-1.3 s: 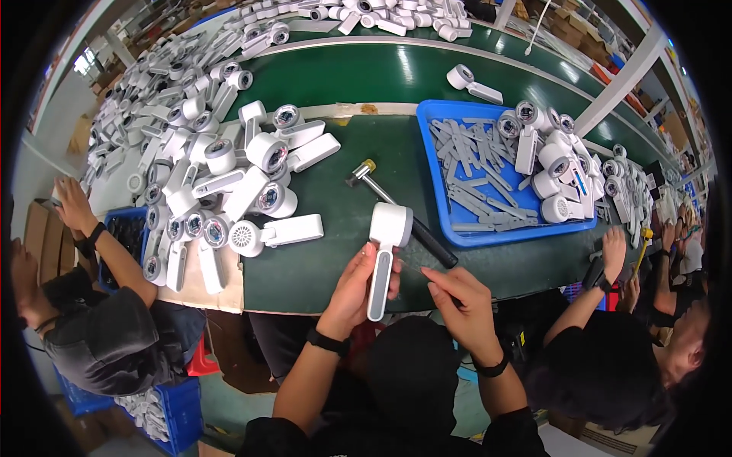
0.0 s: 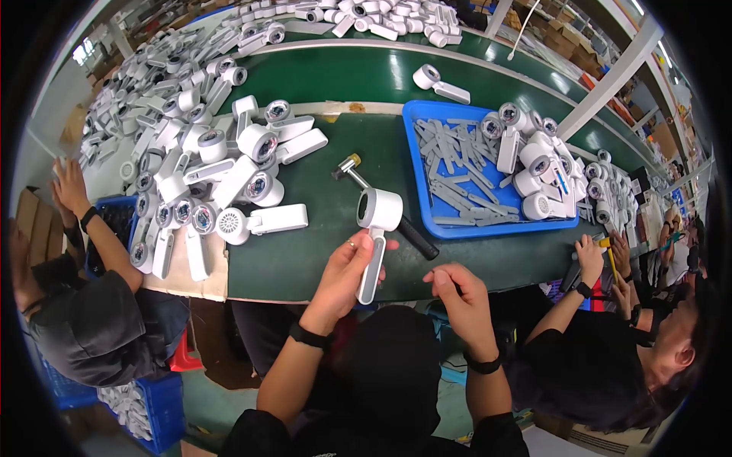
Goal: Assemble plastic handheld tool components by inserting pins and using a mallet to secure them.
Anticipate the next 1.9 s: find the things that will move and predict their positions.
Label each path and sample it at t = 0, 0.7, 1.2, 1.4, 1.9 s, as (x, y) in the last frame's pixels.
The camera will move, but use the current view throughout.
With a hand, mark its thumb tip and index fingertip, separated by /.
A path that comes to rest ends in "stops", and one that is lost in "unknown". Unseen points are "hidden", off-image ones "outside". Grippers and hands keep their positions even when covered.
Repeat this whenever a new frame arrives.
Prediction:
white handheld fan: (376, 236) (383, 243) (378, 231) (363, 229) (355, 263)
thin metal pin tool: hidden hidden (452, 239) (449, 236) (493, 235)
left hand: (369, 237)/(384, 234) (378, 250)/(388, 233) (384, 257)/(360, 209) (386, 252)/(377, 226) (361, 281)/(375, 258)
right hand: (438, 273)/(428, 276) (428, 264)/(427, 269) (457, 252)/(451, 255) (457, 248)/(449, 253) (470, 242)/(464, 247)

